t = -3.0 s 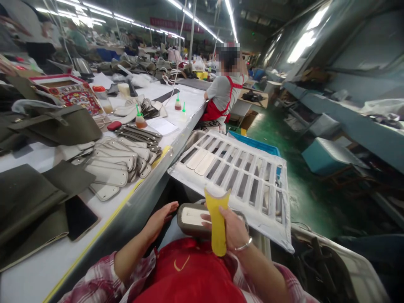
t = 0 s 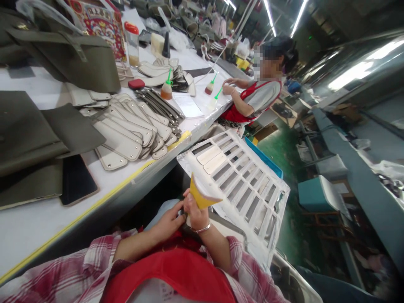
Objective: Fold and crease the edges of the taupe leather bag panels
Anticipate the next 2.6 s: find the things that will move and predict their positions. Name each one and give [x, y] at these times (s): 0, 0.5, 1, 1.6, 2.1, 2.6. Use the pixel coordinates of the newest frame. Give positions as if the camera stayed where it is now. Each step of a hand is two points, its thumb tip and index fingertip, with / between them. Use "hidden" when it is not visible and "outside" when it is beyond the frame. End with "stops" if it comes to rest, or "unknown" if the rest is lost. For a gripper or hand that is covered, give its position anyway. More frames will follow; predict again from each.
yellow plastic scraper tool: hidden [216, 189] [208, 183] [216, 189] [244, 213] [283, 247]
taupe leather bag with wrapped handle: [218, 228] [222, 229] [221, 232] [224, 233] [220, 231] [220, 237]
left hand: [186, 216]/[192, 202] [190, 209]/[196, 203] [189, 210]/[196, 205] [192, 209]/[197, 205] [192, 208]/[196, 205] [206, 224]/[211, 210]

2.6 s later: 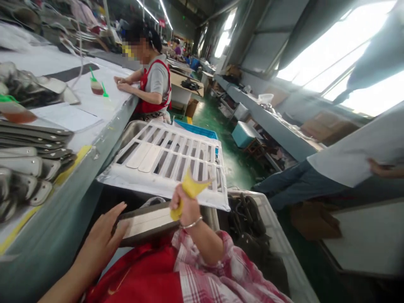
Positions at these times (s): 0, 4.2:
yellow plastic scraper tool: [189, 190] [202, 190]
taupe leather bag with wrapped handle: [150, 221] [154, 200]
right hand: [175, 188]/[175, 191] [190, 201]/[195, 207]

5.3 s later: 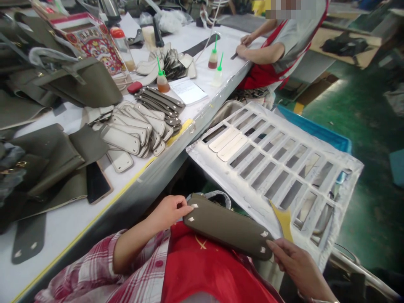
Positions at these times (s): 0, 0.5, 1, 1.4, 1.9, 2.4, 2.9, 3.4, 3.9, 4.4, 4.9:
taupe leather bag with wrapped handle: [218, 205] [221, 202] [231, 210] [231, 214] [239, 215] [239, 214] [242, 215] [219, 204] [215, 202] [218, 202] [227, 209]
taupe leather base panel with studs: [227, 227] [228, 226] [227, 230] [229, 231] [234, 230] [233, 228] [238, 235] [230, 227] [225, 226] [226, 226] [230, 225]
left hand: [193, 207]/[185, 215] [194, 205]/[186, 215] [201, 212]/[198, 203] [271, 273]/[283, 239] [269, 260]/[278, 236] [270, 255]/[275, 237] [206, 208]/[198, 204] [192, 209]/[186, 214] [189, 206]/[184, 212] [190, 208]/[187, 203] [191, 207]/[192, 200]
right hand: [267, 241]/[273, 256] [268, 240]/[275, 256] [275, 245]/[278, 256] [278, 249]/[282, 259] [279, 251]/[282, 258] [277, 249]/[282, 258] [273, 245]/[282, 251] [267, 239]/[277, 248] [264, 238]/[273, 248] [269, 239]/[278, 247] [189, 227]/[195, 198]

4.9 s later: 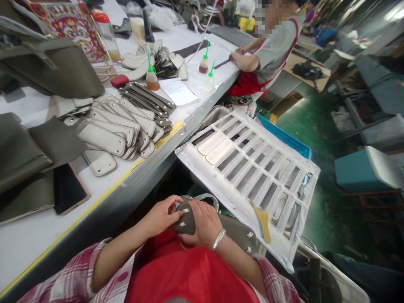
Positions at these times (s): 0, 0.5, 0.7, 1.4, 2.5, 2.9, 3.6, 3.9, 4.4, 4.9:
taupe leather bag with wrapped handle: [218, 213] [217, 213] [217, 215] [221, 213] [201, 200] [205, 206] [219, 212] [219, 206] [218, 207] [215, 207]
taupe leather base panel with studs: [221, 229] [218, 228] [218, 228] [221, 227] [206, 223] [206, 226] [216, 231] [216, 229] [216, 229] [213, 230]
left hand: [182, 212]/[183, 205] [181, 212]/[183, 205] [180, 212]/[183, 205] [181, 214]/[184, 204] [182, 213]/[183, 204] [190, 224]/[193, 200] [201, 244]/[212, 214] [201, 240]/[213, 214] [201, 242]/[215, 225] [191, 236]/[199, 209]
right hand: [180, 234]/[187, 203] [180, 230]/[187, 204] [179, 231]/[187, 205] [180, 232]/[189, 200] [201, 240]/[208, 209] [205, 246]/[211, 213] [222, 253]/[225, 218] [224, 255]/[226, 217] [226, 255]/[220, 226] [226, 261]/[220, 229]

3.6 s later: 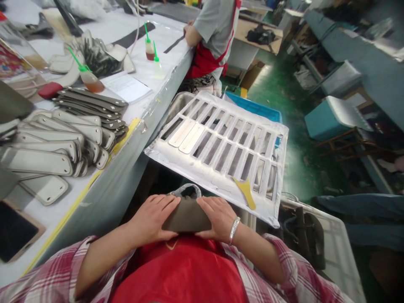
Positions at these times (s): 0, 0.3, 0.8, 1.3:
left hand: [175, 233]/[181, 201] [175, 230]/[182, 201] [174, 231]/[185, 211] [161, 229]/[165, 200]
right hand: [196, 234]/[196, 201] [198, 236]/[196, 199] [199, 235]/[190, 210] [200, 240]/[190, 213]

